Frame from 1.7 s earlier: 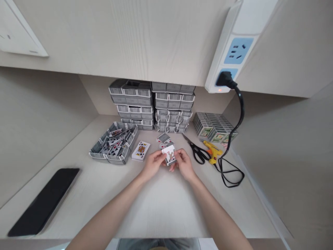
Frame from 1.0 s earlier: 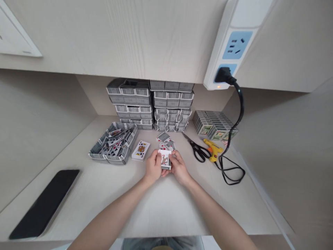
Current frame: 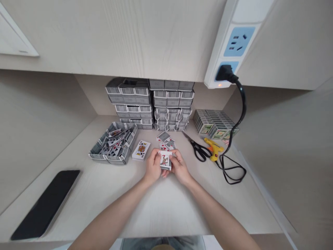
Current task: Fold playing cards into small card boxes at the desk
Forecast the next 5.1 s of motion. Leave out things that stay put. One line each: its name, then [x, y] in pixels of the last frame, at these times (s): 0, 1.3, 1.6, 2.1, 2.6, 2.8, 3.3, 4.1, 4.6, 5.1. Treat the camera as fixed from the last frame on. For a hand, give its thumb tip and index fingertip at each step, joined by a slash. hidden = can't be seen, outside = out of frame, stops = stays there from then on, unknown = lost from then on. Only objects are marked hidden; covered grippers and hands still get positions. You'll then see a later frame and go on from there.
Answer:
folded joker playing card piece: [165, 160] [166, 168] [167, 163] [165, 163] [165, 166] [166, 165] [165, 164] [169, 167] stops
left hand: [160, 155]/[162, 156] [166, 158]/[165, 161] [168, 154]/[167, 154] [169, 155]/[168, 157] [165, 154]/[164, 159] [167, 154]/[165, 160] [164, 154]/[165, 158] [169, 155]/[166, 164] [170, 156]/[166, 164] [169, 154]/[170, 161]
right hand: [169, 156]/[170, 155] [169, 157]/[163, 165] [172, 155]/[166, 159] [169, 158]/[168, 165] [169, 159]/[165, 165] [170, 158]/[166, 164] [167, 160]/[167, 168] [170, 158]/[171, 164] stops

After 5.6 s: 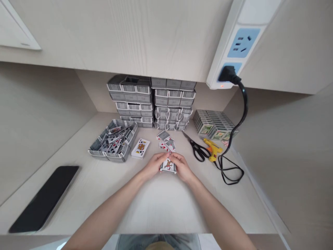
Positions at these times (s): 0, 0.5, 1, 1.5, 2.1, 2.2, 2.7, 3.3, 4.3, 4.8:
folded joker playing card piece: [168, 165] [169, 165] [158, 149] [166, 151] [165, 150] [164, 149] [165, 149] [166, 149] [168, 161] [172, 163]
left hand: [169, 154]/[169, 162] [170, 154]/[170, 160] [156, 143]/[157, 149] [164, 148]/[163, 152] [163, 151]/[162, 148] [163, 150]/[161, 147] [163, 150]/[158, 140] [163, 152]/[162, 143] [164, 156]/[170, 153] [165, 157]/[169, 157]
right hand: [169, 157]/[169, 161] [169, 156]/[170, 160] [180, 152]/[181, 146] [176, 153]/[178, 146] [177, 152]/[180, 145] [179, 152]/[181, 145] [180, 152]/[181, 146] [172, 154]/[173, 149] [170, 157]/[167, 154] [171, 161]/[167, 160]

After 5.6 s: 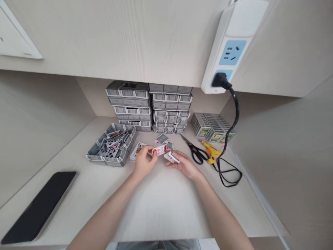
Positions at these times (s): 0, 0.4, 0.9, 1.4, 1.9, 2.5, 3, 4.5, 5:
folded joker playing card piece: [172, 158] [170, 155] [170, 157] [169, 158] [168, 159] [169, 158] [169, 157] [165, 155] [166, 156]
left hand: [156, 153]/[155, 151] [159, 162]/[157, 165] [167, 164]/[162, 166] [170, 168]/[166, 165] [165, 166]/[165, 165] [170, 168]/[168, 166] [167, 160]/[171, 161] [161, 162]/[165, 149] [160, 162]/[165, 149]
right hand: [174, 154]/[169, 153] [174, 152]/[168, 152] [174, 152]/[170, 151] [171, 154]/[169, 151] [168, 157]/[167, 152] [169, 158]/[169, 150] [165, 166]/[167, 150] [170, 157]/[170, 157] [169, 156]/[170, 158]

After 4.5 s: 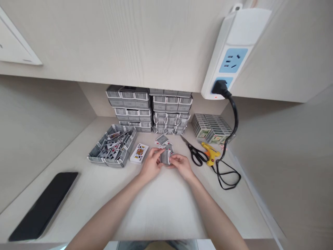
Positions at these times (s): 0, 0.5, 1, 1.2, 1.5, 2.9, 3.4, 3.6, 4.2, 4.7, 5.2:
folded joker playing card piece: [165, 157] [166, 158] [165, 157] [165, 158] [165, 158] [167, 158] [166, 157] [164, 155] [169, 158] [168, 156] [153, 144]
left hand: [161, 164]/[165, 151] [160, 164]/[166, 152] [160, 163]/[165, 151] [160, 164]/[165, 151] [160, 164]/[166, 151] [162, 164]/[166, 152] [161, 164]/[166, 151] [160, 163]/[164, 150] [168, 168]/[169, 151] [168, 164]/[165, 150] [160, 156]/[155, 153]
right hand: [170, 159]/[170, 159] [169, 158]/[170, 160] [170, 159]/[169, 160] [170, 159]/[169, 161] [169, 159]/[170, 161] [170, 159]/[171, 159] [171, 157]/[170, 159] [167, 161]/[168, 157] [170, 159]/[170, 158] [177, 152]/[174, 158] [172, 156]/[171, 160]

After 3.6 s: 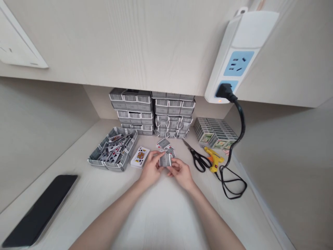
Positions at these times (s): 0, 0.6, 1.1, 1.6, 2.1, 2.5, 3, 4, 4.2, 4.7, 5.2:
folded joker playing card piece: [165, 160] [170, 163] [170, 161] [154, 149] stops
king playing card: [140, 156] [140, 156] [140, 156] [140, 156] [143, 151] [144, 153] [144, 153] [170, 159] [170, 159] [168, 161] [173, 163]
queen of spades playing card: hidden hidden hidden hidden hidden hidden hidden [142, 152] [143, 152] [154, 148] [168, 161]
left hand: [161, 167]/[165, 154] [170, 174]/[171, 156] [169, 170]/[167, 154] [161, 161]/[156, 157] [145, 160]/[143, 151] [148, 159]/[146, 155] [144, 159]/[144, 157] [145, 160]/[146, 158] [145, 160]/[147, 160] [151, 159]/[158, 156] [161, 169]/[170, 168]
right hand: [168, 167]/[169, 161] [171, 164]/[171, 163] [179, 157]/[175, 163] [174, 161]/[172, 165] [173, 163]/[172, 168] [173, 163]/[171, 168] [173, 163]/[171, 168] [178, 157]/[177, 162] [177, 158]/[177, 163] [176, 158]/[176, 164] [175, 160]/[175, 165]

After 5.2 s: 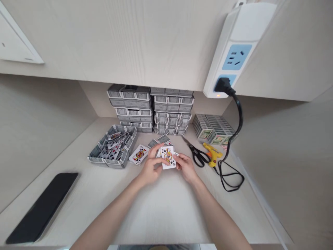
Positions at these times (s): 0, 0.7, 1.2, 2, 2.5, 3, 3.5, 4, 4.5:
king playing card: [173, 158] [166, 162] [166, 161] [166, 161] [167, 161] [176, 159] stops
left hand: [161, 165]/[170, 164] [163, 156]/[160, 159] [162, 155]/[160, 161] [163, 155]/[161, 162] [162, 154]/[161, 161] [164, 160]/[166, 159] [167, 162]/[167, 159] [166, 162]/[162, 162] [166, 159]/[163, 163]

